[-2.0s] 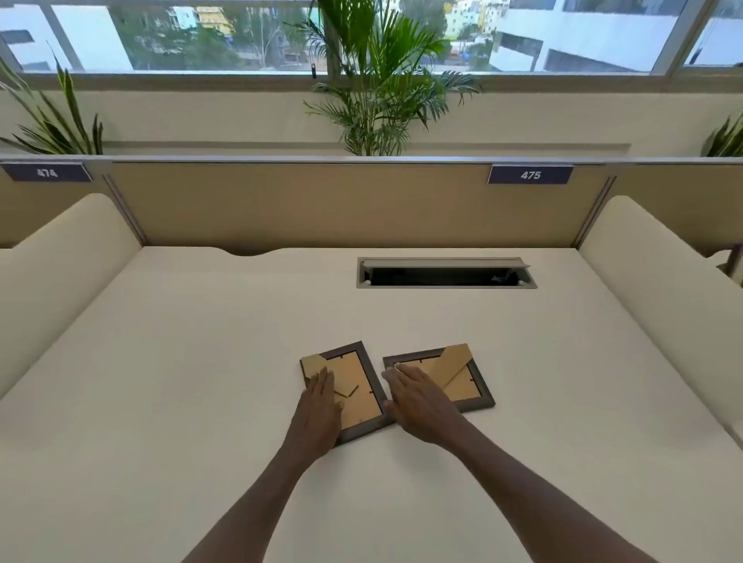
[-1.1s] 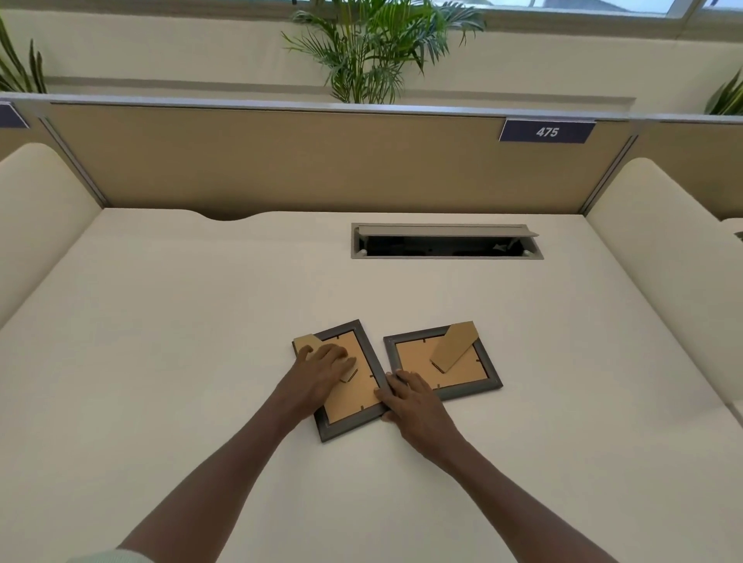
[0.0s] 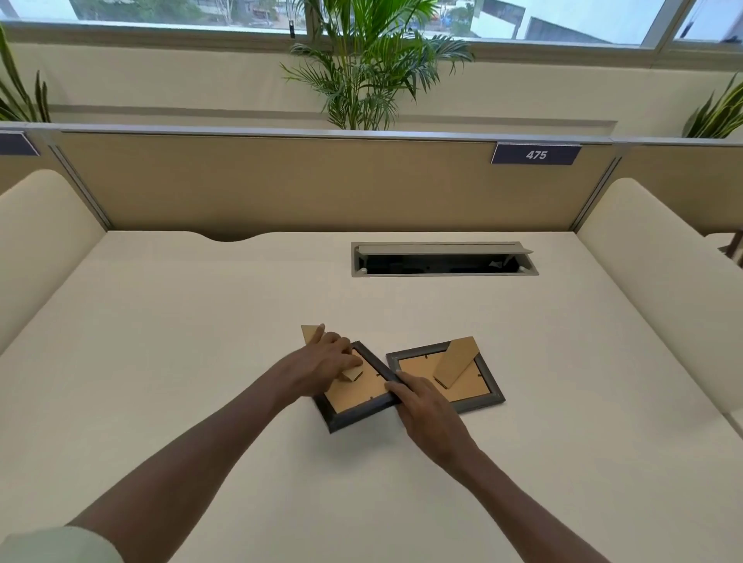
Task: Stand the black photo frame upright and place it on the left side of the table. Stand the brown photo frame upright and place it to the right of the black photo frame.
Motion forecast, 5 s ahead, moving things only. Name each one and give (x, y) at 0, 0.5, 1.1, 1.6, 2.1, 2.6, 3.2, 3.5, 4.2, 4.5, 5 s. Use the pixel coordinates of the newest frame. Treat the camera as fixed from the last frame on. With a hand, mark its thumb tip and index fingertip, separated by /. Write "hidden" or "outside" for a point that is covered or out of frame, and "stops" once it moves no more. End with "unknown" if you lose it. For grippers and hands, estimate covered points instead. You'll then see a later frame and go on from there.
black photo frame: (352, 384) (341, 358) (331, 343) (317, 337) (298, 336) (291, 338) stops
brown photo frame: (446, 378) (446, 378) (446, 378) (446, 378) (446, 378) (446, 378) (446, 378) (447, 382) (455, 375) (462, 366) (456, 333)
left hand: (329, 370)/(360, 356) (305, 349)/(305, 333) (282, 325)/(317, 334) (277, 315)/(303, 328) (257, 316)/(282, 327) (269, 338)/(277, 351) (353, 390)/(337, 387) (398, 389)/(389, 386) (409, 399)/(416, 397) (423, 385)/(408, 375) (433, 337)/(413, 339)
right hand: (397, 404)/(389, 382) (384, 333)/(374, 332) (357, 311)/(358, 290) (348, 341)/(357, 301) (335, 363)/(344, 313) (348, 370)/(355, 324) (418, 392)/(409, 374) (438, 419)/(436, 402) (457, 401)/(443, 397) (468, 398)/(457, 382) (498, 344)/(486, 332)

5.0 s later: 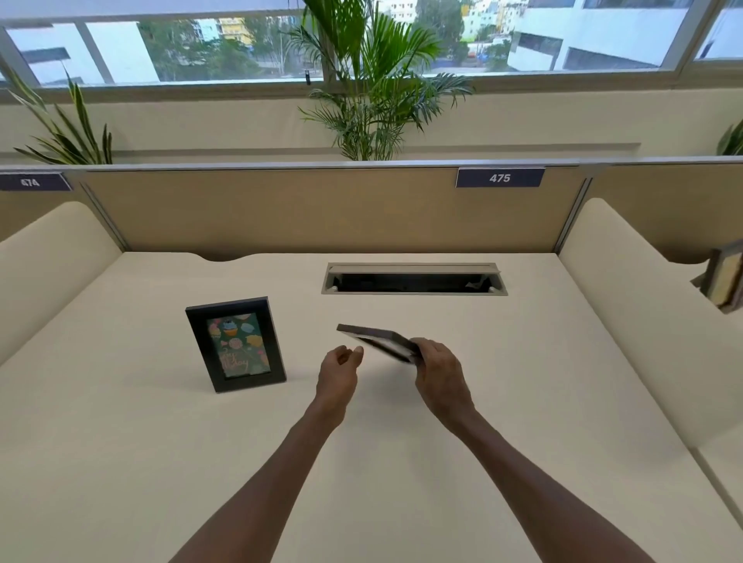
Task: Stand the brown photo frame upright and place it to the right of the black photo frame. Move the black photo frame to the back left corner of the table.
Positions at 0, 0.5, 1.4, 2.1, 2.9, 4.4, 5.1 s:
brown photo frame: (381, 344) (386, 342) (357, 347) (326, 335) (313, 331) (312, 331) (315, 321)
left hand: (359, 347)/(349, 350) (357, 335)/(358, 358) (337, 337)/(343, 339) (295, 373)/(301, 362) (315, 390)/(287, 375) (326, 373)/(276, 372) (281, 363)/(250, 360)
right hand: (420, 356)/(409, 344) (412, 336)/(411, 327) (386, 326)/(375, 325) (348, 314)/(343, 314) (333, 311)/(329, 311) (339, 303)/(331, 311) (356, 338)/(353, 350)

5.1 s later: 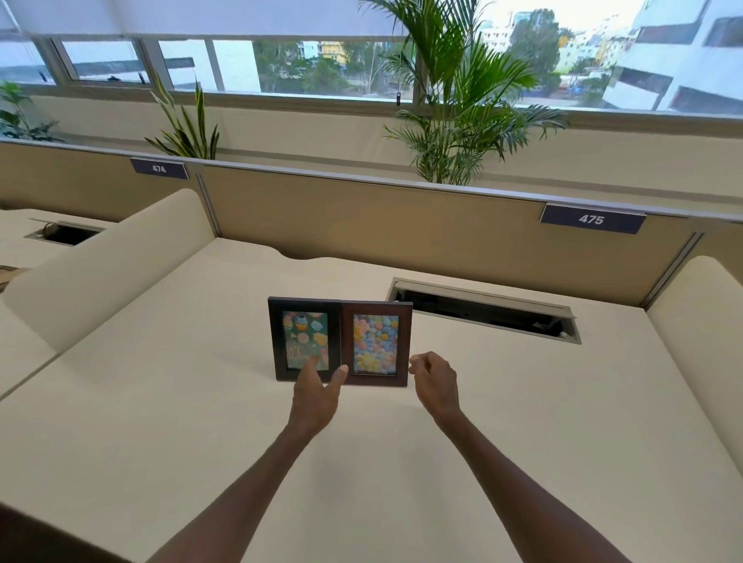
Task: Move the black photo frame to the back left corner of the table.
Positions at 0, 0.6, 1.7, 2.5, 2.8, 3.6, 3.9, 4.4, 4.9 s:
black photo frame: (305, 340) (305, 340) (282, 322) (222, 279) (206, 276) (195, 270) stops
left hand: (344, 366)/(315, 357) (266, 329)/(261, 326) (255, 307)/(272, 312) (193, 268)/(210, 271) (178, 265)/(194, 269) (166, 258)/(183, 263) (171, 266)/(185, 272) (169, 284)/(177, 301) (218, 314)/(221, 319)
right hand: (418, 357)/(412, 368) (347, 310)/(350, 309) (301, 288)/(305, 288) (237, 251)/(238, 272) (226, 243)/(222, 266) (221, 250)/(213, 263) (222, 251)/(217, 265) (231, 256)/(238, 270) (256, 273)/(257, 290)

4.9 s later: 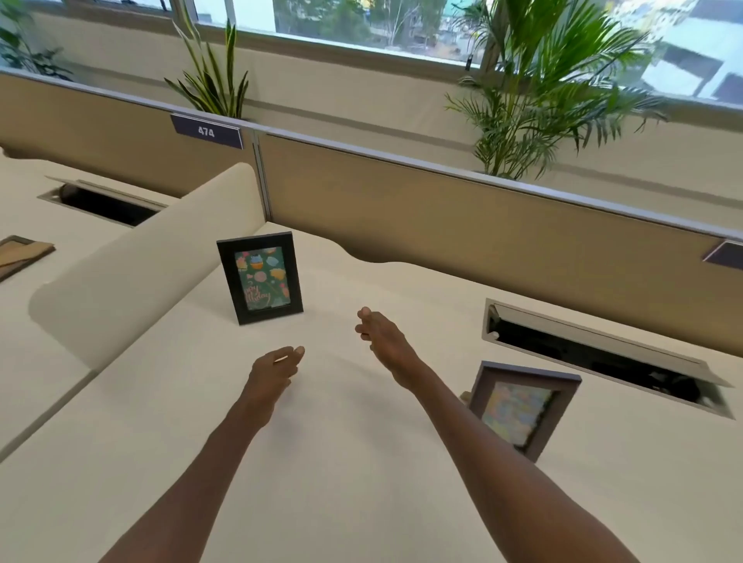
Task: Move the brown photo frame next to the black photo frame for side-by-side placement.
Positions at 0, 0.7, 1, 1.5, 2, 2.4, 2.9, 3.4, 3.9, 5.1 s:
brown photo frame: (517, 412) (517, 412) (518, 418) (516, 416) (500, 397) (457, 363) (385, 314) (354, 289) (339, 278) (331, 270)
left hand: (304, 351)/(302, 352) (466, 397)/(456, 385) (490, 398)/(492, 400) (491, 396)/(498, 408) (471, 374)/(480, 385) (423, 341)/(437, 352) (352, 295)/(367, 305) (318, 299)/(318, 294) (309, 312)/(306, 306) (341, 327)/(314, 310)
right hand: (364, 309)/(355, 325) (510, 344)/(511, 350) (552, 361)/(549, 361) (568, 390)/(532, 398) (552, 375)/(520, 377) (501, 341)/(478, 339) (421, 292)/(404, 294) (384, 265)/(369, 270) (367, 254)/(354, 258) (358, 245)/(347, 251)

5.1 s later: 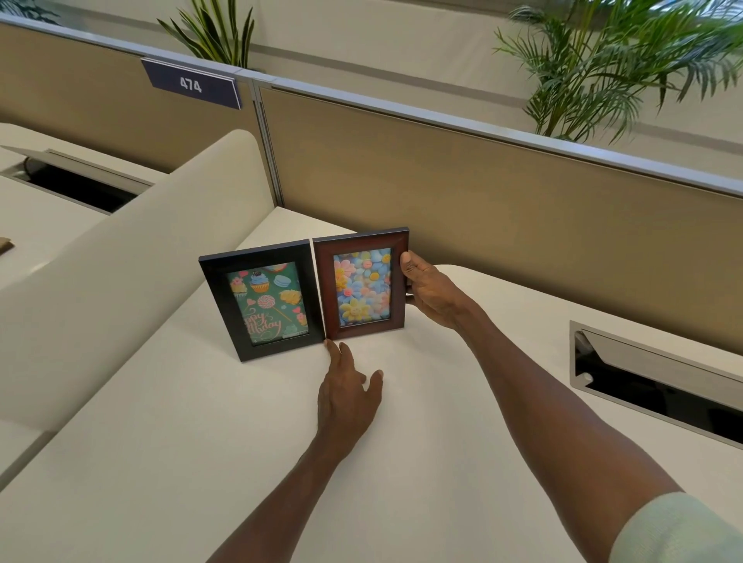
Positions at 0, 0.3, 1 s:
left hand: (378, 369)/(340, 341) (379, 371)/(345, 343) (380, 374)/(355, 349)

